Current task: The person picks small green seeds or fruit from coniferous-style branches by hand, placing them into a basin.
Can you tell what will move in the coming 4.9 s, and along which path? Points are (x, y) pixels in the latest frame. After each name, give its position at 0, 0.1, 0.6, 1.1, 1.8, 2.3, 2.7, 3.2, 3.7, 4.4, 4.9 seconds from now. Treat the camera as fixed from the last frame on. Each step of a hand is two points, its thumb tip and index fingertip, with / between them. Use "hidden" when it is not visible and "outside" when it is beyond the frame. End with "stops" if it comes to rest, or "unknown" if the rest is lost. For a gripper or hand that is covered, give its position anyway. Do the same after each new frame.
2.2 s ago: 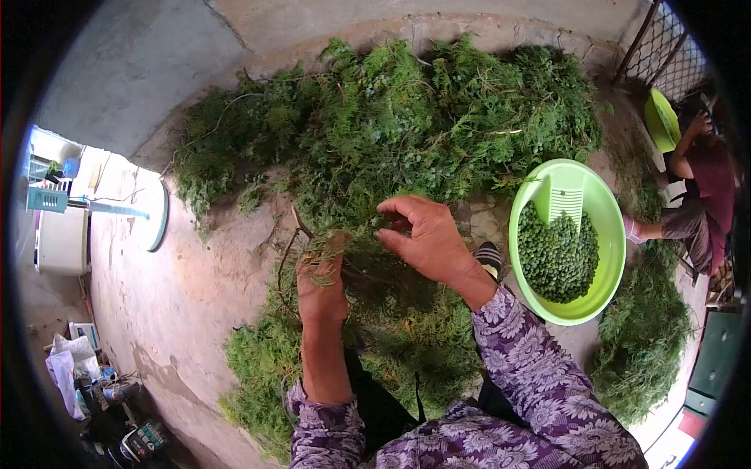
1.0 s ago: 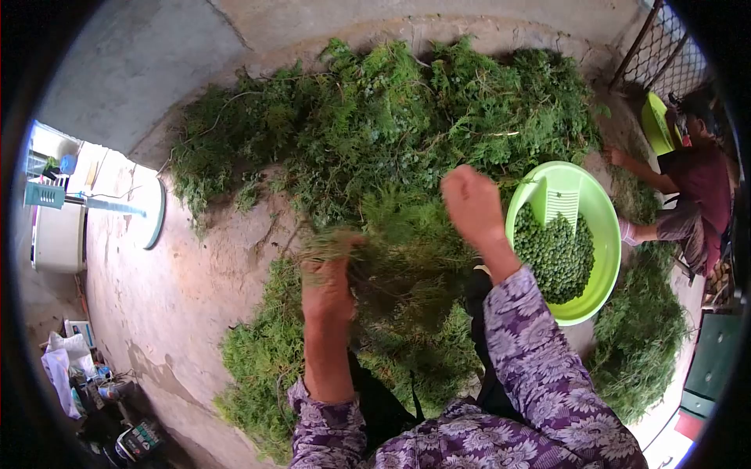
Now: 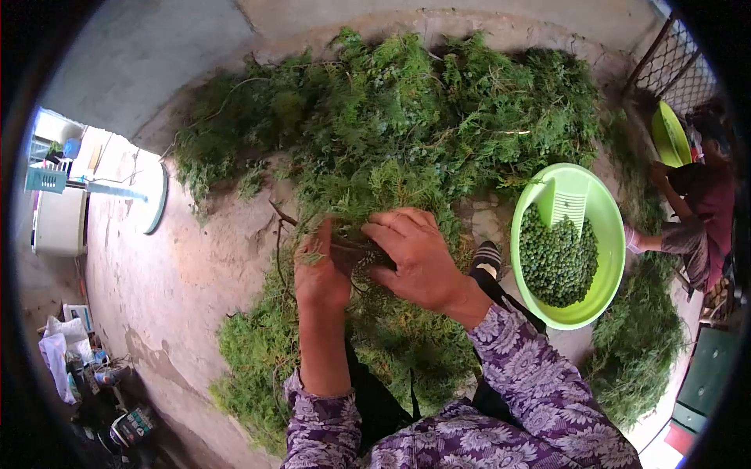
leafy green conifer branch: (358, 223) (369, 217) (381, 224) (430, 210) (469, 182) (475, 185) (475, 184) (477, 273) (451, 449) outside outside
sparse conifer twig: (307, 252) (324, 244) (331, 243) (284, 241) (326, 239) (332, 252) (341, 252) hidden hidden hidden hidden
left hand: (328, 221)/(333, 220) (351, 224)/(347, 213) (368, 231)/(352, 204) (296, 228)/(273, 208) (328, 228)/(314, 200) (365, 255)/(333, 214) (381, 267)/(346, 218) (419, 358)/(404, 316) (442, 455)/(424, 419) outside outside
right hand: (375, 267)/(373, 228) (383, 255)/(380, 228) (413, 236)/(413, 222) (461, 206)/(457, 200) (537, 193)/(510, 159) (518, 157)/(505, 150) (510, 155)/(506, 153) (472, 228)/(471, 221) outside outside outside

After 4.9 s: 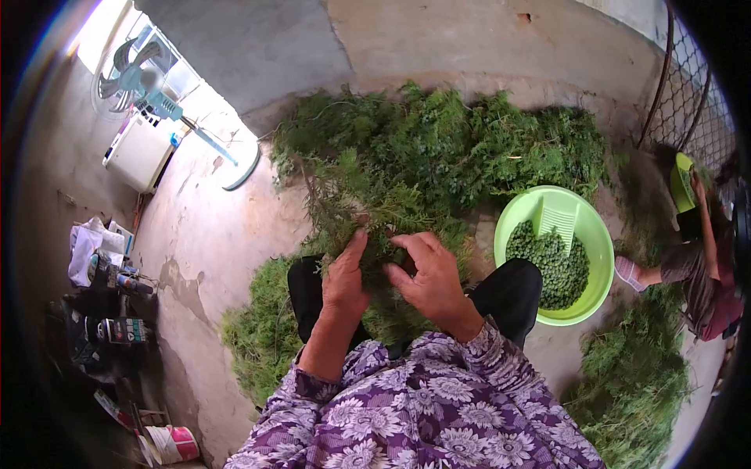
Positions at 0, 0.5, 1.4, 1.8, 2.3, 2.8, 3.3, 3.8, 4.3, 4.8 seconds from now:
leafy green conifer branch: (364, 217) (374, 224) (375, 241) (376, 243) (355, 240) (363, 240) (359, 232) (346, 241) (356, 239) (333, 229)
left hand: (358, 233)/(368, 223) (358, 223)/(370, 223) (334, 224)/(345, 230) (337, 225)/(346, 232) (319, 222)/(329, 232) (328, 225)/(337, 228) (325, 220)/(336, 223) (317, 243)/(328, 228) (329, 240)/(340, 232) (302, 232)/(309, 221)
right hand: (392, 269)/(398, 239) (384, 281)/(387, 264) (435, 240)/(428, 229) (413, 259)/(410, 234) (435, 278)/(425, 255) (394, 263)/(392, 243) (387, 286)/(389, 279) (403, 253)/(392, 248) (372, 270)/(373, 246) (402, 264)/(397, 262)

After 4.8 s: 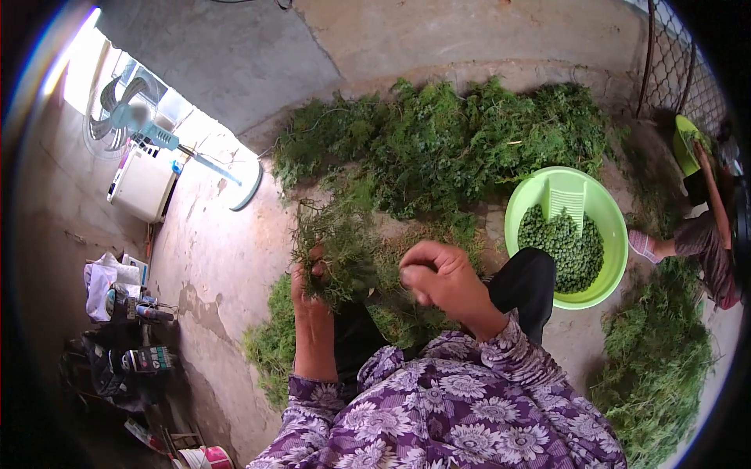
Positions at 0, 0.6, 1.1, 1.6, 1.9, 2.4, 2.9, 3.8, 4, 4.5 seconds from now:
leafy green conifer branch: (337, 244) (368, 251) (369, 250) (334, 242) (340, 239) (367, 252) (383, 251) (377, 244) (373, 247) (367, 250)
left hand: (307, 250)/(312, 239) (333, 245)/(342, 246) (334, 237)/(345, 247) (305, 249)/(312, 241) (312, 243)/(321, 236) (330, 238)/(347, 231) (350, 234)/(363, 229) (371, 244)/(384, 239) (377, 246)/(385, 243) (376, 247)/(375, 242)
right hand: (406, 275)/(401, 273) (393, 272)/(392, 257) (396, 302)/(396, 307) (580, 207)/(584, 196) (560, 222)/(559, 221) (406, 280)/(414, 245) (399, 290)/(401, 263) (406, 268)/(401, 251) (404, 271)/(400, 255) (404, 280)/(405, 273)

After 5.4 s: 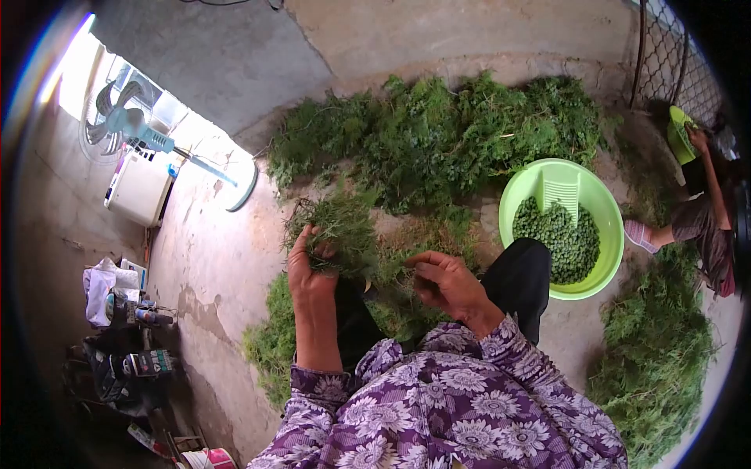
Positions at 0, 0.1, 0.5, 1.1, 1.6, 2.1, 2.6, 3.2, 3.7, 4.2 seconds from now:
leafy green conifer branch: (338, 232) (343, 232) (358, 238) (372, 240) (354, 243) (380, 237) (396, 232) (391, 231) (369, 247) (366, 248)
handful of small green seeds: hidden hidden hidden hidden hidden hidden hidden (441, 269) (420, 284) hidden
left hand: (303, 224)/(308, 227) (305, 224)/(310, 228) (324, 226)/(329, 231) (345, 226)/(349, 232) (326, 229)/(331, 233) (370, 224)/(375, 224) (386, 245)/(390, 237) (373, 251)/(374, 251) (392, 248)/(403, 242) (353, 232)/(369, 229)
right hand: (420, 264)/(410, 265) (415, 266)/(405, 265) (402, 270)/(401, 256) (392, 286)/(399, 291) (551, 211)/(551, 199) (418, 282)/(421, 222) (422, 260)/(421, 239) (430, 246)/(427, 240) (409, 263)/(406, 262) (420, 266)/(413, 266)

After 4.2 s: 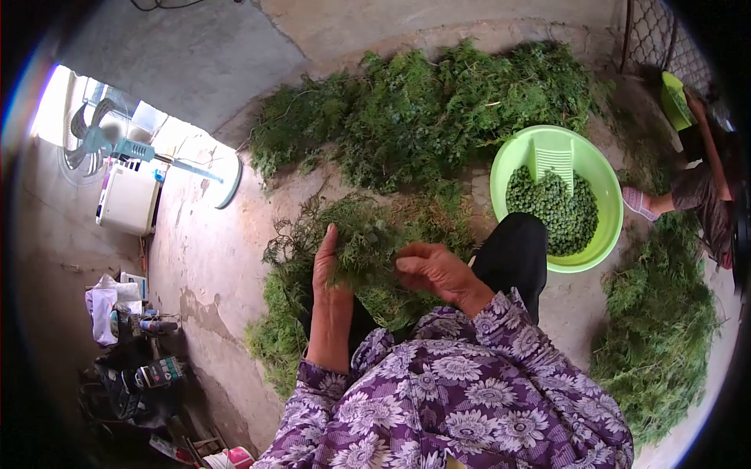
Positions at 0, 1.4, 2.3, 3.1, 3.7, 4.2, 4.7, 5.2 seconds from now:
leafy green conifer branch: (346, 240) (344, 240) (338, 243) (335, 244) (336, 243) (339, 244) (300, 246) (312, 249)
left hand: (331, 225)/(348, 220) (330, 225)/(348, 221) (327, 224)/(344, 220) (317, 226)/(340, 222) (320, 230)/(340, 223) (327, 228)/(347, 221) (290, 229)/(307, 223) (302, 229)/(323, 224)
right hand: (405, 256)/(398, 255) (417, 237)/(411, 235) (397, 251)/(401, 255) (395, 261)/(386, 247) (380, 265)/(373, 248) (373, 284)/(380, 272) (402, 272)/(406, 266) (397, 247)/(378, 265)

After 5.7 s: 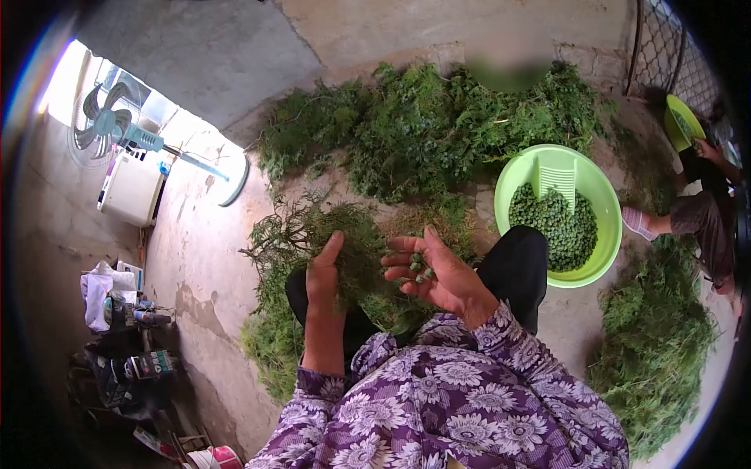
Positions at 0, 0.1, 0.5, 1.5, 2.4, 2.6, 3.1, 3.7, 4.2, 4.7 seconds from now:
leafy green conifer branch: (326, 240) (328, 240) (356, 238) (357, 237) (363, 241) (365, 241) (371, 247) (371, 255) stops
left hand: (335, 234)/(350, 233) (341, 236)/(352, 233) (401, 251)/(400, 244) (395, 253)/(394, 248) (339, 233)/(353, 238) (342, 236)/(356, 239) (359, 241)/(376, 239) (350, 243)/(367, 239) (348, 248)/(363, 239) (348, 249)/(360, 238)
right hand: (431, 227)/(395, 244) (430, 227)/(396, 245) (424, 231)/(399, 248) (411, 255)/(406, 248) (502, 224)/(498, 223) (427, 254)/(424, 243) (417, 262)/(412, 245) (410, 271)/(412, 254) (410, 281)/(414, 259) (402, 277)/(409, 255)

